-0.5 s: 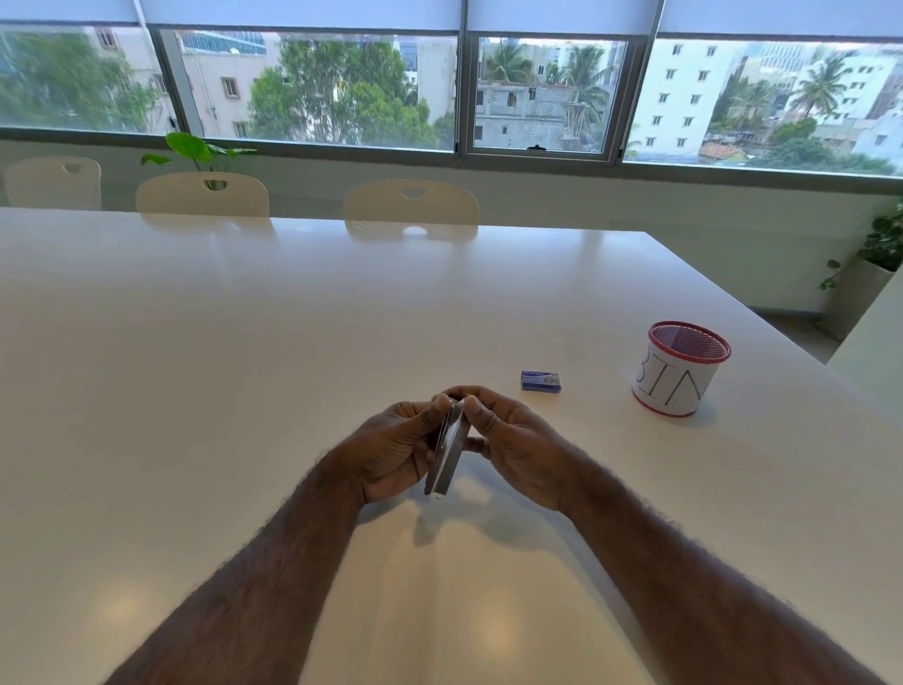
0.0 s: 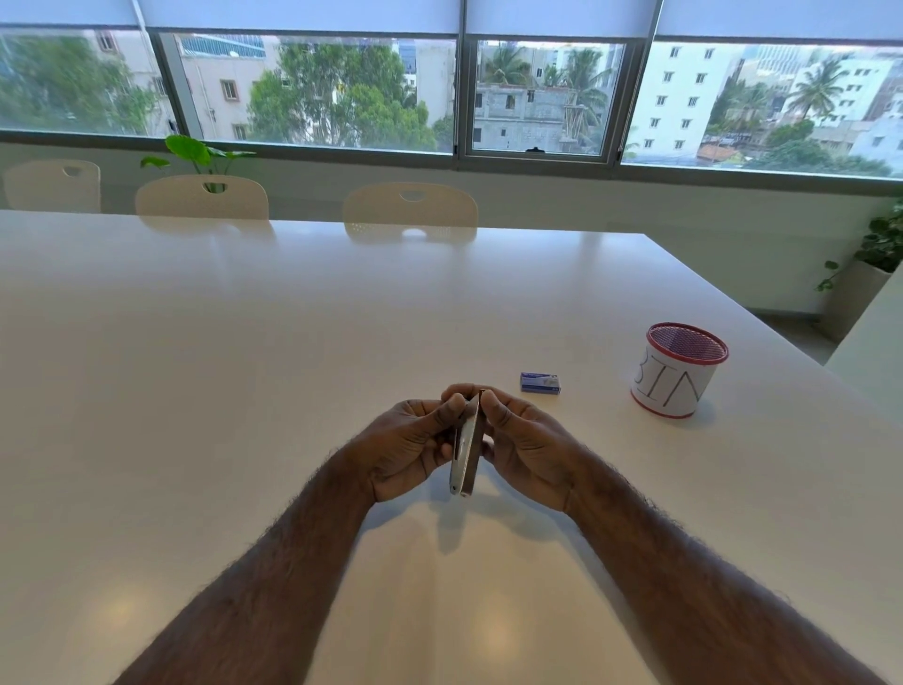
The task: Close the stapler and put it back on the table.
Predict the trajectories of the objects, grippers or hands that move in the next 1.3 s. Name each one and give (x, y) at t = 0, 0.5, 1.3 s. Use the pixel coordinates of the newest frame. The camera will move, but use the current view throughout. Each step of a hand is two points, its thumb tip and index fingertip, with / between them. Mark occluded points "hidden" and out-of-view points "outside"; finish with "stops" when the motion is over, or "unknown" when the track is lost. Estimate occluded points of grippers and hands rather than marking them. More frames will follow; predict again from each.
small metal stapler: (467, 445) (465, 406) (459, 442)
left hand: (464, 405)/(481, 421) (440, 418)/(441, 391) (436, 460)/(439, 422)
right hand: (478, 390)/(444, 393) (476, 404)/(472, 403) (461, 449)/(466, 422)

